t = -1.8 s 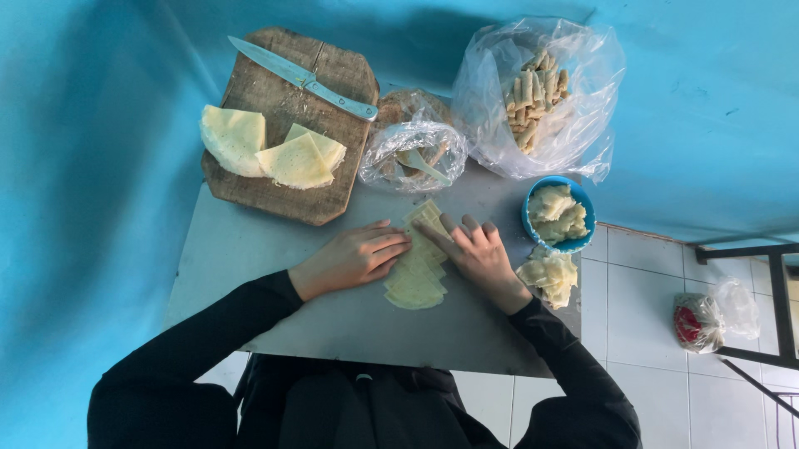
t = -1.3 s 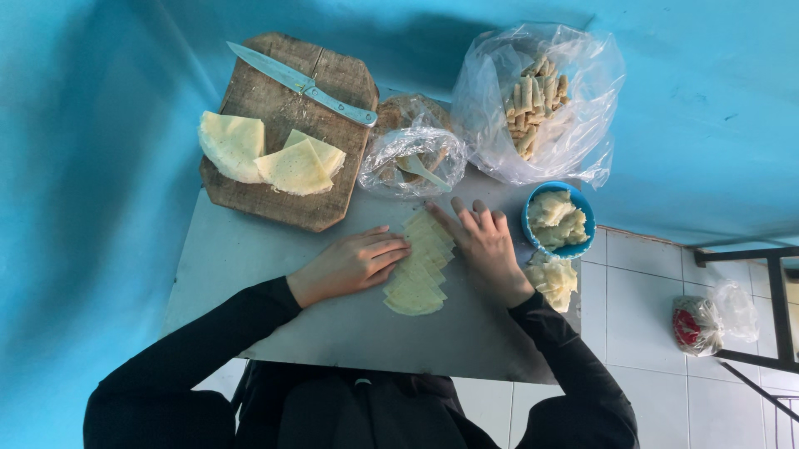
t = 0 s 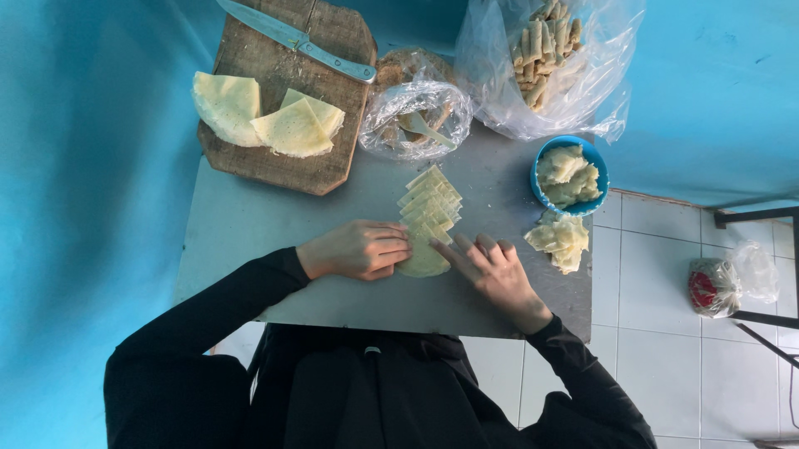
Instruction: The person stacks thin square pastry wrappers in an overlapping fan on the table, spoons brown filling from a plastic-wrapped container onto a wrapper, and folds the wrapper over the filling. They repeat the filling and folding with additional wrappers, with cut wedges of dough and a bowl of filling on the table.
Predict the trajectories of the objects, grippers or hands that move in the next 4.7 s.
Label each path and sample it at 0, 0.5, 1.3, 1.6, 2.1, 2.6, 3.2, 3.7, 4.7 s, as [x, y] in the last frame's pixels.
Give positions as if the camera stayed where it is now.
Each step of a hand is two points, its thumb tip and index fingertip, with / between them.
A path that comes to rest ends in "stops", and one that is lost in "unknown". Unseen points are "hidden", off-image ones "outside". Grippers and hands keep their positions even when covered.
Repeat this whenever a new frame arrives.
right hand: [474, 261]/[438, 243] [467, 246]/[430, 232] [475, 234]/[442, 213] [465, 235]/[449, 206] [503, 227]/[488, 201] [533, 231]/[558, 199] [533, 229]/[559, 211] [534, 230]/[557, 204] [458, 258]/[429, 243]

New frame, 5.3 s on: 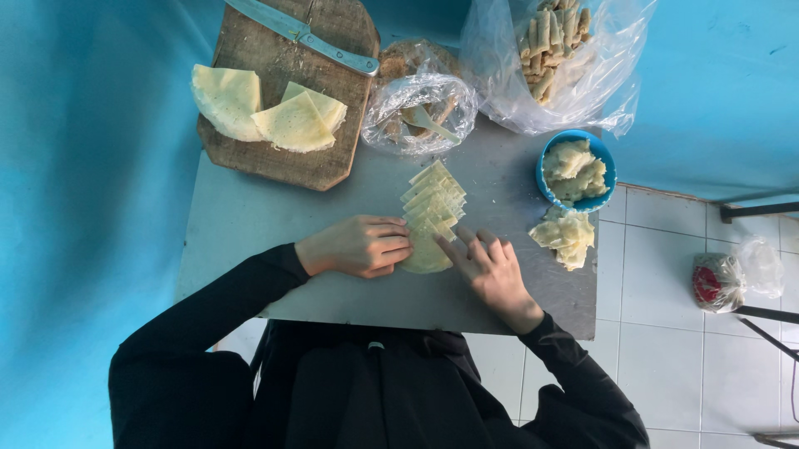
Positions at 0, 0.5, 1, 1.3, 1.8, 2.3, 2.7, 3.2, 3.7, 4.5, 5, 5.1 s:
left hand: [391, 263]/[409, 250] [391, 266]/[408, 250] [392, 266]/[408, 252] [387, 268]/[406, 253] [383, 267]/[401, 253] [387, 266]/[406, 251] [391, 266]/[407, 251] [392, 264]/[409, 252] [395, 272]/[407, 250] [397, 266]/[410, 259] [398, 267]/[413, 261] [397, 273]/[413, 266]
right hand: [466, 254]/[438, 235] [469, 243]/[427, 227] [465, 232]/[435, 209] [514, 222]/[503, 190] [550, 227]/[553, 206] [510, 247]/[495, 217] [462, 246]/[430, 218] [471, 239]/[437, 224] [487, 197]/[484, 180] [465, 142]/[446, 111] [458, 126]/[448, 117] [458, 128]/[449, 120]

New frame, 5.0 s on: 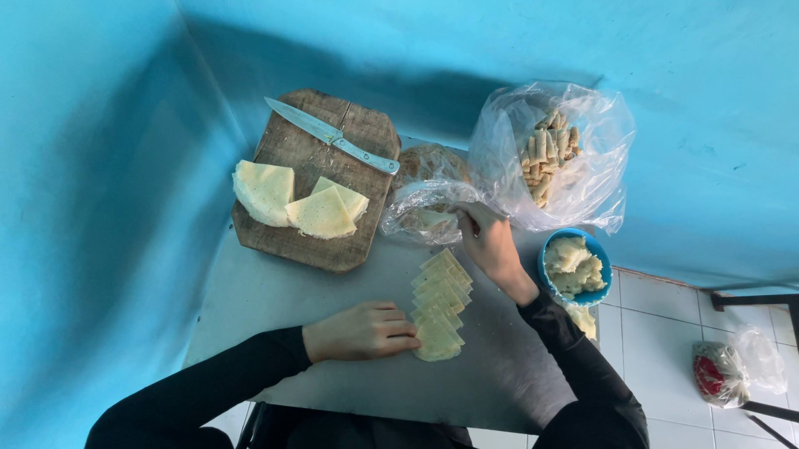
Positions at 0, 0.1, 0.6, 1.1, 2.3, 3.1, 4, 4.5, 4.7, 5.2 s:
small pale plastic spoon: [446, 208] [445, 209] [448, 213] [470, 266] [440, 344] [461, 336] [458, 217] [438, 211] stops
left hand: [401, 348]/[416, 342] [399, 354]/[417, 347] [398, 343]/[412, 342] [402, 336]/[410, 332] [403, 330]/[406, 323] [401, 335]/[402, 330] [399, 339]/[408, 329] [404, 338]/[411, 330] [407, 335]/[414, 329] [399, 348]/[415, 335]
right hand: [462, 214]/[454, 205] [462, 215]/[454, 208] [471, 214]/[460, 209] [505, 269]/[491, 265] [466, 380]/[453, 355] [493, 362]/[488, 348] [486, 226]/[484, 214] [462, 316]/[461, 299] [461, 351]/[454, 336] [450, 349]/[440, 335]

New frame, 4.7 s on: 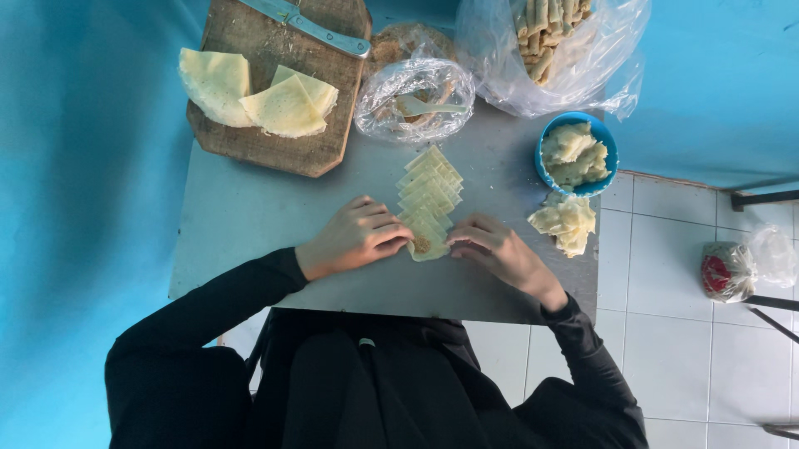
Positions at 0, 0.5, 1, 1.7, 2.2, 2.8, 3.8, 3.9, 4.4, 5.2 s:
left hand: [403, 243]/[409, 236] [396, 257]/[410, 243] [393, 263]/[409, 245] [392, 262]/[410, 245] [389, 263]/[410, 246] [404, 263]/[410, 244] [405, 251]/[405, 240] [404, 250]/[407, 240] [404, 252]/[405, 240] [409, 245]/[398, 230]
right hand: [456, 256]/[449, 241] [446, 254]/[434, 241] [434, 261]/[429, 245] [436, 265]/[422, 243] [435, 267]/[421, 245] [452, 268]/[429, 254] [434, 253]/[431, 242] [436, 253]/[432, 242] [445, 266]/[428, 244] [433, 240]/[431, 230]

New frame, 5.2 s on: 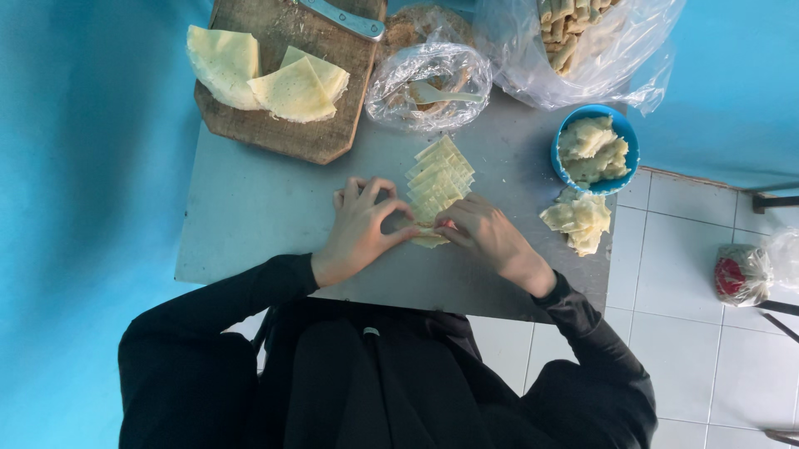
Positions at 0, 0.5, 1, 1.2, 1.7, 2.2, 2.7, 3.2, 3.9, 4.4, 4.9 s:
left hand: [417, 235]/[405, 220] [410, 239]/[407, 229] [414, 229]/[403, 219] [415, 227]/[404, 218] [415, 241]/[421, 221] [421, 233]/[417, 220] [413, 233]/[416, 221] [407, 233]/[411, 223] [403, 236]/[421, 221] stops
right hand: [441, 232]/[440, 221] [442, 242]/[443, 232] [443, 228]/[454, 224] [441, 229]/[442, 217] [439, 239]/[438, 222] [437, 227]/[437, 217] [435, 232]/[432, 220] [552, 216]/[566, 187] [466, 231]/[443, 212] [470, 229]/[434, 213] [452, 239]/[442, 223]

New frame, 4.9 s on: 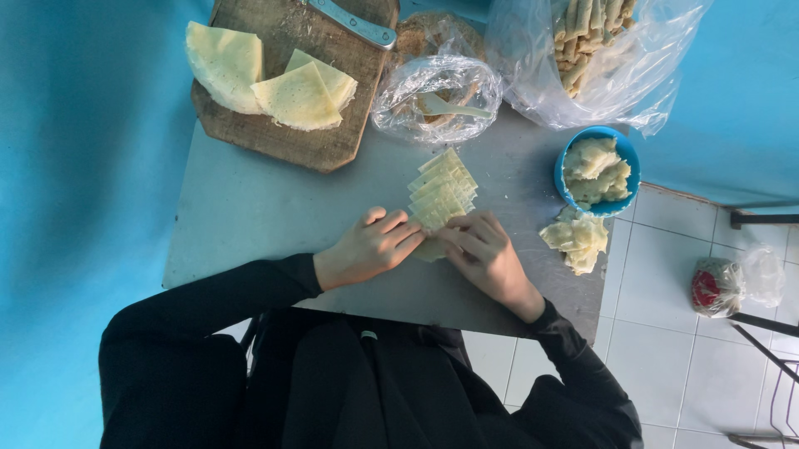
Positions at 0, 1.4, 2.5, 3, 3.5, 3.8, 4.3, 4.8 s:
thin pale yellow pastry wrapper: [429, 233] [426, 216] [452, 188] [560, 61] hidden hidden hidden hidden
left hand: [404, 243]/[420, 228] [419, 234]/[423, 204] [391, 247]/[400, 238] [391, 245]/[410, 240] [398, 247]/[409, 241] [402, 245]/[413, 238] [405, 240]/[416, 235] [406, 239]/[419, 233]
right hand: [448, 248]/[439, 233] [442, 232]/[437, 216] [460, 197]/[464, 182] [558, 62]/[573, 55] [463, 115]/[480, 98] [458, 133]/[454, 109] [462, 110]/[452, 79] [469, 123]/[467, 107]

